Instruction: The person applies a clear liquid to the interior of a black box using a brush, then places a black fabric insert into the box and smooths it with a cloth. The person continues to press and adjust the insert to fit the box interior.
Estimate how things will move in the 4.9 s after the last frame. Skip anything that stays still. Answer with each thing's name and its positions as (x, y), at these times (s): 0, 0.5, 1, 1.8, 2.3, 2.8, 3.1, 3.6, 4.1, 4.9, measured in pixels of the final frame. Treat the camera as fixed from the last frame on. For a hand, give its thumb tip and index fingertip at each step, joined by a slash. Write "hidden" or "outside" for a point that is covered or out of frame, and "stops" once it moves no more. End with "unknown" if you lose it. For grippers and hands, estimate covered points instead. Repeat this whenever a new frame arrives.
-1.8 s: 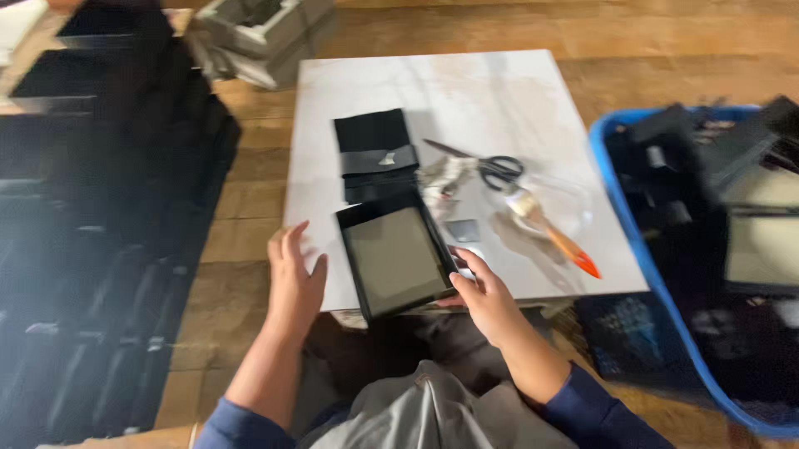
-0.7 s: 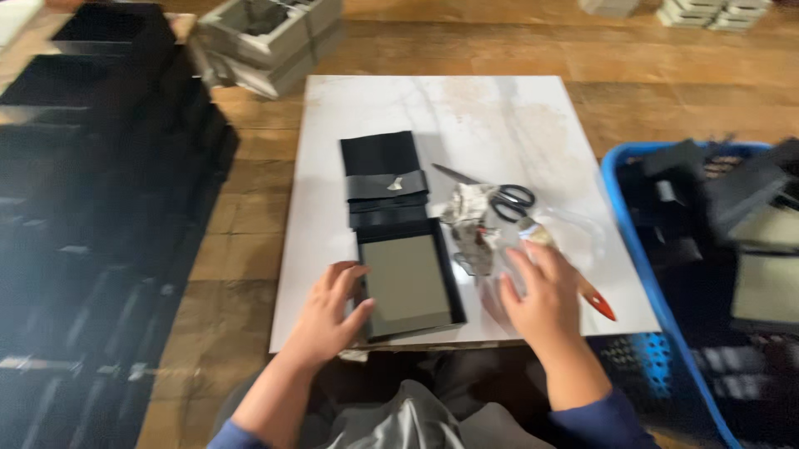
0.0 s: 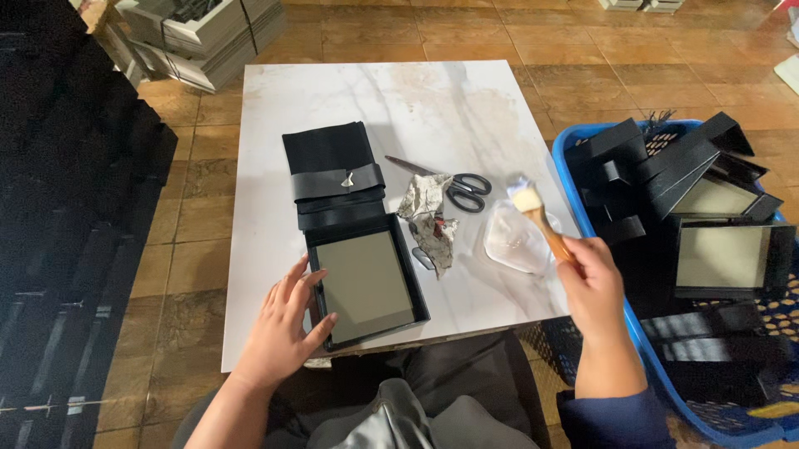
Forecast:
orange-tipped wooden brush: (551, 234) (557, 213) (555, 224) (553, 227) (392, 289) (378, 283) (406, 276) (423, 266) (375, 268) (397, 254)
left hand: (333, 316)/(325, 274) (333, 316)/(324, 274) (335, 321)/(328, 278) (323, 305)/(319, 267) (315, 301)/(307, 258) stops
right hand: (564, 262)/(563, 238) (576, 200)/(582, 193) (579, 205)/(575, 204) (582, 212)/(576, 208) (371, 293)/(367, 304) (343, 291)/(340, 300) (381, 277)/(372, 290) (399, 271)/(397, 280) (346, 274)/(346, 276) (370, 252)/(361, 264)

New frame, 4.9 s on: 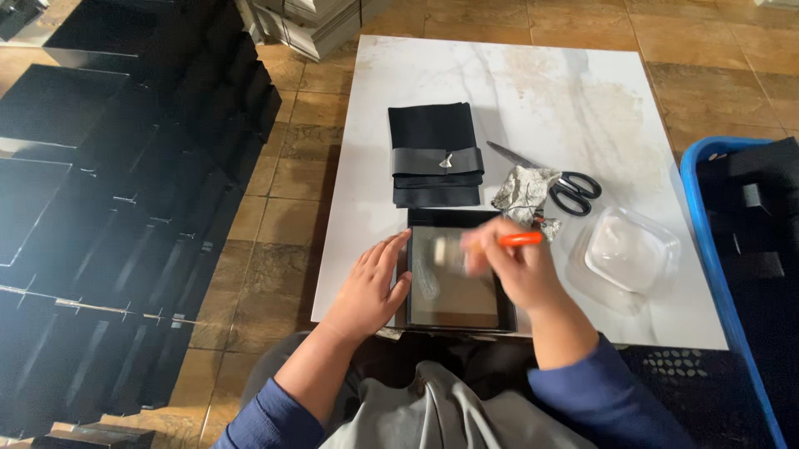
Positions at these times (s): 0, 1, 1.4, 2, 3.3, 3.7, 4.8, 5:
orange-tipped wooden brush: (487, 246) (482, 270) (463, 270) (475, 300) (503, 287) (501, 245) (494, 271) (451, 264)
right hand: (480, 239)/(467, 250) (466, 263)/(467, 274) (451, 269)/(454, 275) (469, 309)/(463, 309) (494, 286)/(496, 291) (490, 247)/(497, 255) (483, 272)/(481, 272) (445, 273)/(443, 262)

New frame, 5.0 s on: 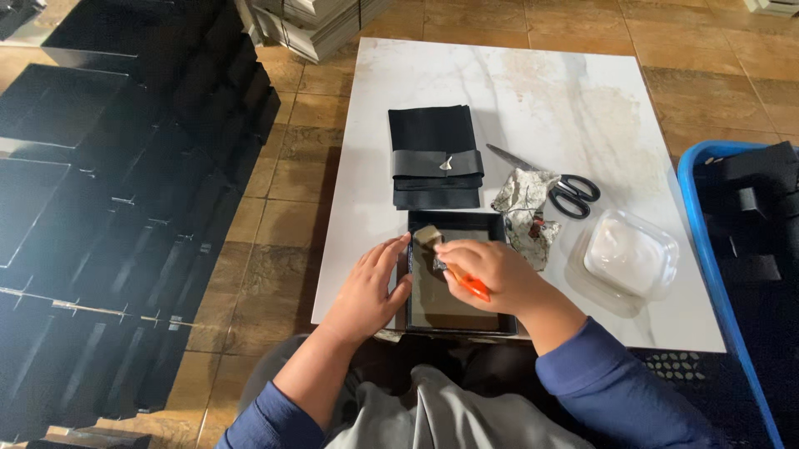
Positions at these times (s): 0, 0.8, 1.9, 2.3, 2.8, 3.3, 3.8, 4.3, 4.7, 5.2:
orange-tipped wooden brush: (453, 264) (449, 266) (483, 246) (501, 243) (540, 262) (494, 271) (495, 272) (469, 307) (476, 311) (504, 259)
right hand: (447, 273)/(445, 263) (440, 276)/(437, 265) (477, 243)/(485, 253) (487, 230)/(506, 254) (533, 254)/(528, 253) (485, 275)/(478, 265) (479, 272)/(474, 270) (453, 313)/(446, 313) (463, 321)/(447, 317) (488, 261)/(486, 258)

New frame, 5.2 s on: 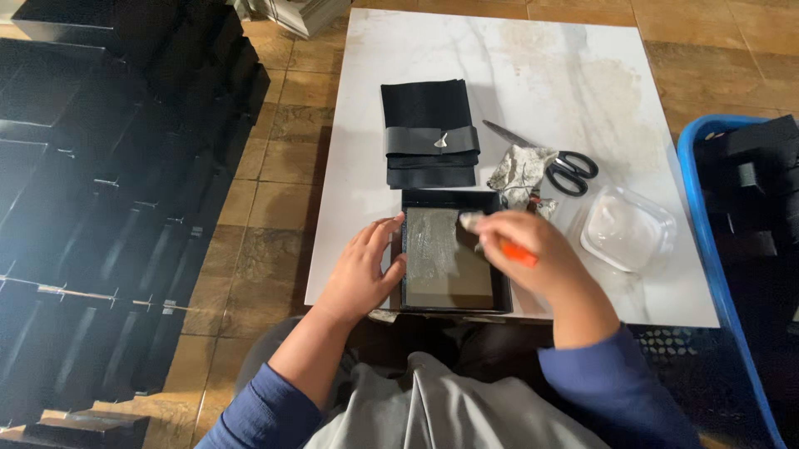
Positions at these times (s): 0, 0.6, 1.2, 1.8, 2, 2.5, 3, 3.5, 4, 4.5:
orange-tipped wooden brush: (499, 241) (569, 264) (520, 265) (449, 249) (444, 256) (438, 264) (479, 257) (462, 265) (441, 257) (459, 264)
left hand: (402, 261)/(401, 221) (416, 220)/(429, 185) (386, 255)/(378, 232) (369, 232)/(377, 219) (364, 232)/(377, 220) (370, 234)/(380, 228) (399, 289)/(394, 285) (414, 207)/(427, 187) (410, 210)/(413, 192) (401, 215)/(412, 192)
right hand: (483, 243)/(481, 240) (559, 255)/(536, 260) (499, 266)/(497, 256) (435, 258)/(431, 250) (425, 266)/(418, 255) (421, 270)/(414, 267) (458, 256)/(456, 246) (449, 266)/(450, 257) (430, 261)/(429, 249) (445, 266)/(444, 255)

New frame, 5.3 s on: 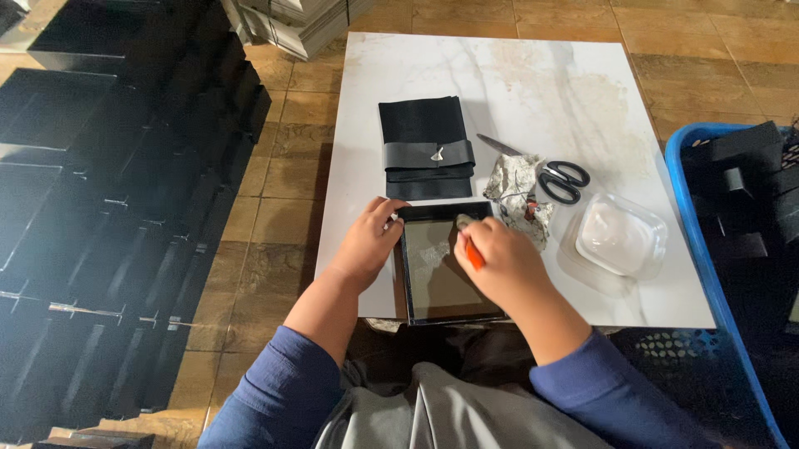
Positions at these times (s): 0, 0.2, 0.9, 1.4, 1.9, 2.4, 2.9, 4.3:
orange-tipped wooden brush: (471, 244) (481, 207) (728, 210) (664, 216) (479, 263) (459, 249) (451, 288) (464, 262)
left hand: (398, 219)/(405, 206) (398, 219)/(405, 206) (399, 222)/(408, 207) (399, 220)/(410, 208) (398, 219)/(406, 204) (401, 222)/(409, 207) (401, 222)/(407, 208) (387, 209)/(387, 217)
right hand: (460, 244)/(466, 247) (473, 197)/(486, 220) (715, 198)/(712, 202) (668, 202)/(663, 210) (461, 263)/(458, 254) (449, 251)/(437, 243) (438, 294)/(428, 290) (455, 268)/(449, 258)

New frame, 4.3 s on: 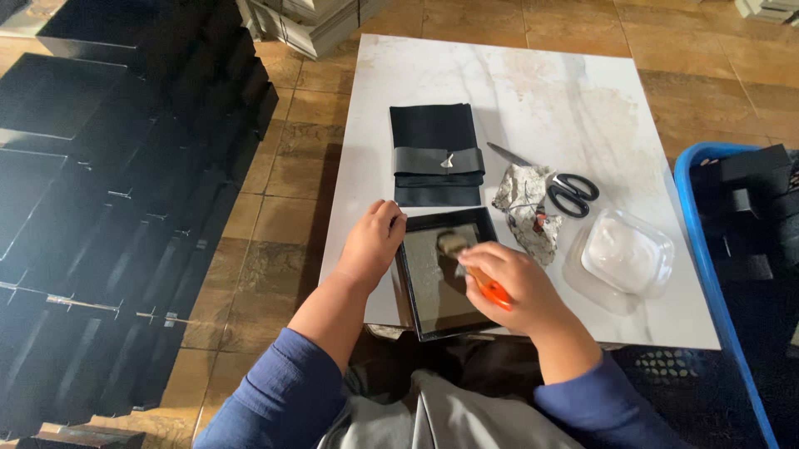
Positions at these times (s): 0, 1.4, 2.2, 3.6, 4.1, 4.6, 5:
orange-tipped wooden brush: (477, 273) (474, 254) (493, 253) (497, 262) (495, 270) (458, 295) (654, 278)
right hand: (467, 278)/(462, 268) (466, 260)/(471, 255) (483, 257)/(473, 246) (484, 256)/(491, 272) (484, 270)/(479, 270) (441, 294)/(442, 293) (688, 291)/(659, 271)

